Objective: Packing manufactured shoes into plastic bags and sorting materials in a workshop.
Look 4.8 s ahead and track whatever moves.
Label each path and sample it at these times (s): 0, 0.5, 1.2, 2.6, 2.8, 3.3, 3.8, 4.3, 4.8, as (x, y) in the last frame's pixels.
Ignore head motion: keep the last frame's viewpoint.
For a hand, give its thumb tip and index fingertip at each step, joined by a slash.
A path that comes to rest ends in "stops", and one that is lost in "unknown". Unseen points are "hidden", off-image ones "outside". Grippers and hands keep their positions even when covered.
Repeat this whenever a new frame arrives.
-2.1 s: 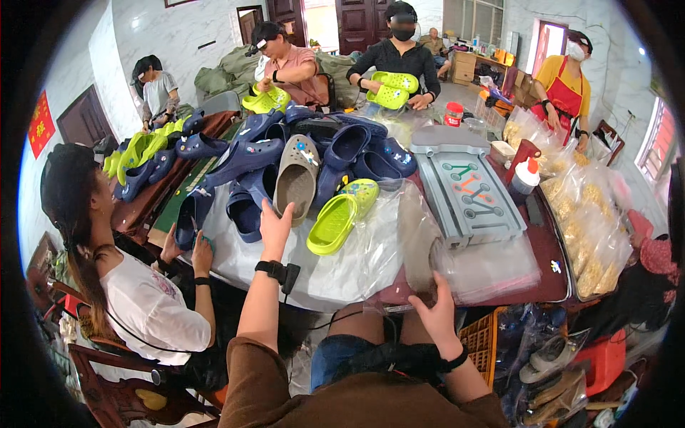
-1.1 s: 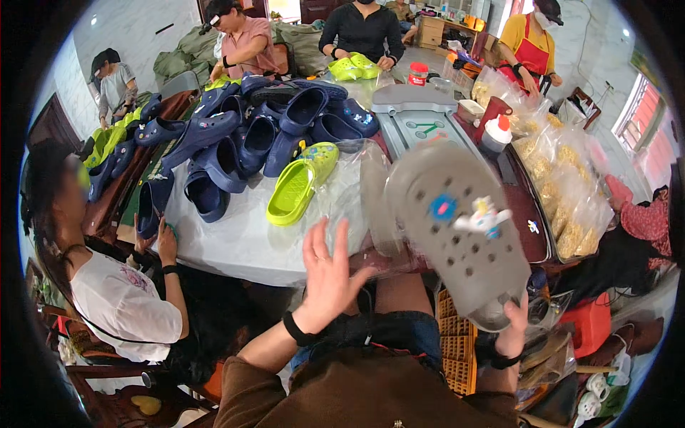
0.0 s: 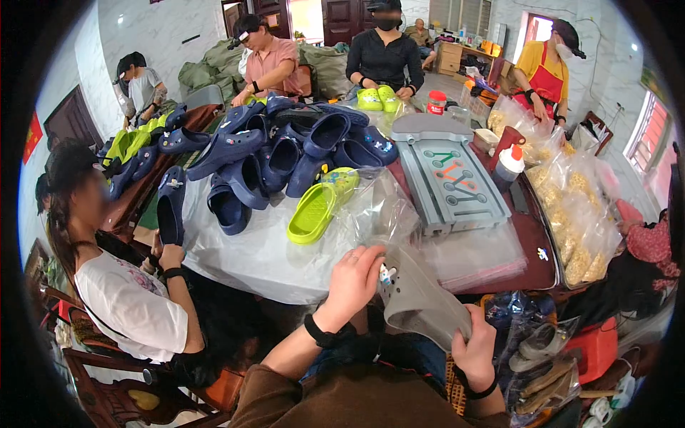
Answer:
grey clog with charms: (423, 300) (420, 281) (386, 268) (361, 247) (363, 251) (352, 251) (370, 243) (368, 241) (370, 235)
grey clog: (394, 209) (394, 209) (394, 209) (394, 209) (394, 209) (399, 222) (423, 233) (416, 230) (412, 225)
clear plastic bag: (375, 219) (372, 225) (383, 236) (368, 236) (372, 236) (365, 234) (387, 238) (385, 237) (386, 232)
left hand: (382, 262)/(382, 253) (376, 276)/(374, 257) (371, 285)/(381, 277) (351, 307)/(351, 279) (376, 327)/(338, 278) (376, 309)/(333, 264) (365, 306)/(341, 270) (359, 304)/(343, 274) (352, 297)/(352, 292)
right hand: (460, 332)/(465, 307) (460, 324)/(468, 301) (404, 333)/(416, 294) (384, 289)/(407, 258) (403, 301)/(433, 253) (378, 300)/(390, 247) (378, 320)/(400, 283) (366, 307)/(407, 267) (365, 293)/(410, 258)

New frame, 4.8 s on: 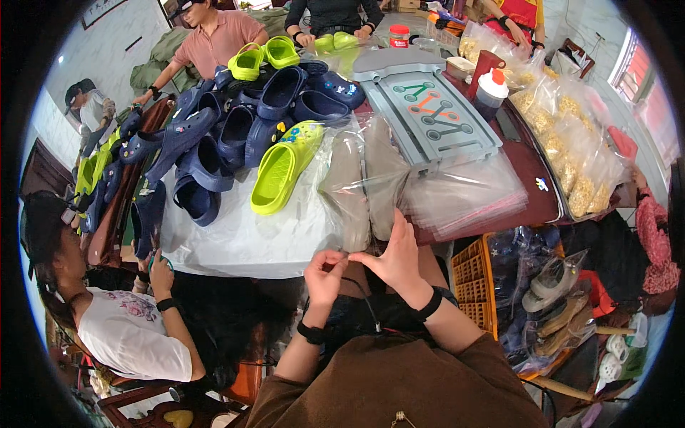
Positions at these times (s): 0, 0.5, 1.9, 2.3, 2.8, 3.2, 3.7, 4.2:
grey clog with charms: (346, 190) (342, 195) (377, 152) (382, 95) (462, 38) (615, 134) (606, 278) (599, 277)
grey clog: (383, 177) (379, 183) (399, 126) (406, 85) (477, 60) (634, 148) (607, 297) (591, 302)
clear plastic bag: (363, 184) (360, 187) (378, 145) (382, 96) (463, 46) (615, 137) (606, 285) (598, 285)
left hand: (342, 261)/(341, 256) (344, 269)/(341, 265) (380, 214)/(383, 209) (398, 108)/(401, 115) (443, 55)/(441, 64) (466, 92)/(482, 90) (564, 191)/(551, 187) (590, 236)/(593, 238)
right hand: (353, 256)/(396, 208) (356, 255)/(392, 222) (430, 220)/(420, 170) (438, 163)/(429, 129) (481, 132)/(486, 103) (619, 218)/(633, 211) (572, 293)/(600, 289) (553, 305)/(583, 299)

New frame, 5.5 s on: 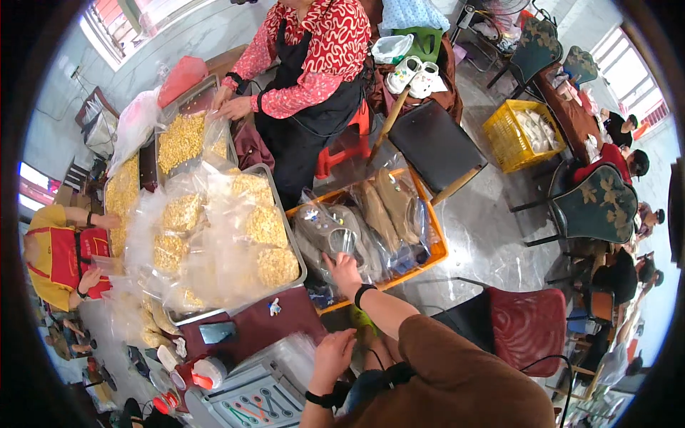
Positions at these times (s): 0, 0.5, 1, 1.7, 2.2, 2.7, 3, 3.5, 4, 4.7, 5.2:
red-backed chair with black seat: (514, 328) (514, 328) (514, 328) (534, 349) (506, 345) (494, 355) (464, 371) (446, 403) (433, 381) stops
black padded chair with wooden posts: (435, 148) (435, 148) (435, 148) (435, 148) (435, 148) (435, 148) (435, 148) (435, 148) (435, 148) (449, 156) (465, 147)
left hand: (354, 340)/(354, 331) (354, 326)/(353, 314) (368, 305)/(360, 285) (557, 270)/(561, 265) (551, 330)/(539, 328) (541, 336)/(534, 342) (515, 360)/(506, 367) (482, 402)/(475, 402) (498, 309)/(490, 309) (478, 202)/(481, 204) (512, 180)/(513, 179)
right hand: (342, 284)/(325, 252) (349, 297)/(339, 265) (519, 275)/(528, 271) (561, 313)/(564, 318) (523, 314)/(512, 296) (507, 311)/(506, 309) (481, 337)/(479, 337) (447, 348)/(449, 347) (470, 192)/(470, 178) (482, 201)/(484, 201) (517, 180)/(516, 180)

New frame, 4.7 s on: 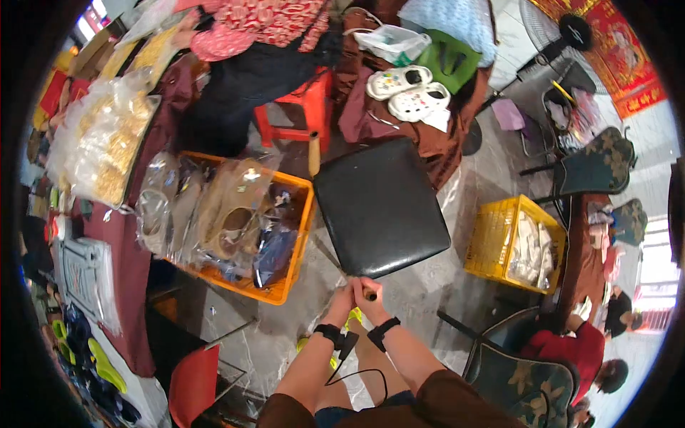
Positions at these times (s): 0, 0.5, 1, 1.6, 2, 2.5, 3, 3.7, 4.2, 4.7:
black padded chair with wooden posts: (380, 207) (412, 210) stops
orange plastic crate: (236, 227) (236, 227) (245, 230) (247, 242) (263, 274) (283, 287) (271, 292) (283, 281) (299, 302) (308, 351)
bagged pair of tan clogs: (233, 212) (233, 212) (233, 212) (233, 212) (233, 212) (344, 294) (337, 299) (300, 313) (349, 333) (349, 333)
left hand: (351, 281)/(360, 285) (430, 289)/(436, 289) (309, 294)/(293, 282) (296, 313)/(295, 311) (311, 349)/(310, 345) (352, 335)/(344, 315) (334, 343)/(335, 324) (301, 363)/(288, 346) (327, 395)/(313, 382) (335, 400)/(309, 385)
right hand: (354, 283)/(358, 285) (435, 294)/(435, 294) (425, 311)/(426, 314) (317, 266)/(321, 257) (331, 305)/(341, 298) (341, 328)/(340, 321) (331, 328)/(332, 322) (342, 328)/(345, 323) (352, 352)/(358, 348) (406, 372)/(407, 371)

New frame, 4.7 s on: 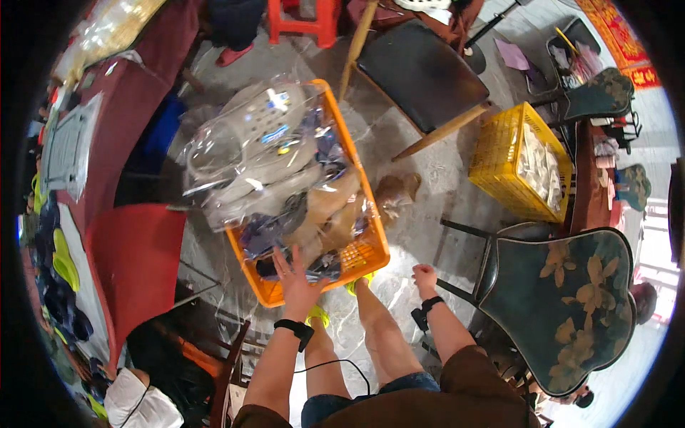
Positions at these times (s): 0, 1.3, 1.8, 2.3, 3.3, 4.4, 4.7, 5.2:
orange plastic crate: (300, 198) (315, 184) (296, 196) (265, 210) (305, 210) (297, 274) (297, 311) (309, 345)
bagged pair of tan clogs: (396, 195) (417, 202) (393, 186) (283, 227) (314, 242) (329, 349) (323, 388) (337, 421)
left hand: (327, 280)/(295, 246) (330, 266)/(290, 235) (341, 258)/(310, 225) (302, 261)/(286, 235) (315, 273)/(307, 246) (289, 357)/(300, 342) (296, 381)/(306, 372) (329, 402)/(328, 392)
right hand: (414, 267)/(415, 267) (418, 231)/(425, 231) (447, 246)/(459, 228) (342, 219)/(326, 207) (364, 255)/(361, 254) (350, 323)/(356, 318) (345, 343)/(345, 340) (362, 371)/(360, 370)

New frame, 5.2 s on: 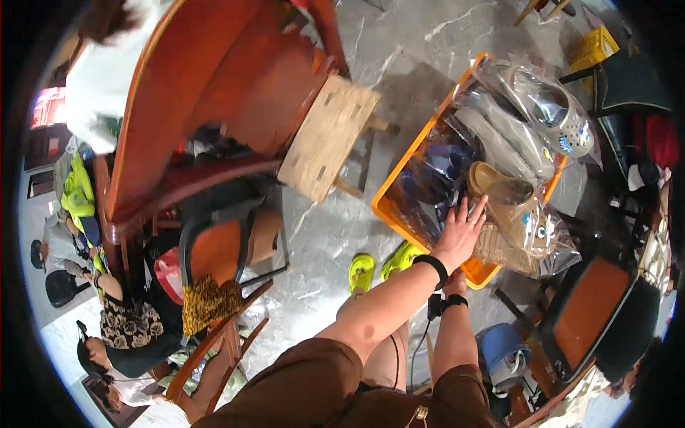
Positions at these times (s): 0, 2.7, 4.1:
orange plastic crate: (471, 173) (303, 376) (263, 390)
bagged pair of tan clogs: (516, 223) (288, 403) (238, 415)
left hand: (471, 234)/(482, 216) (276, 404)/(275, 399) (222, 411)/(223, 411)
right hand: (457, 266)/(454, 265) (320, 383)/(316, 375) (255, 379)/(257, 375)

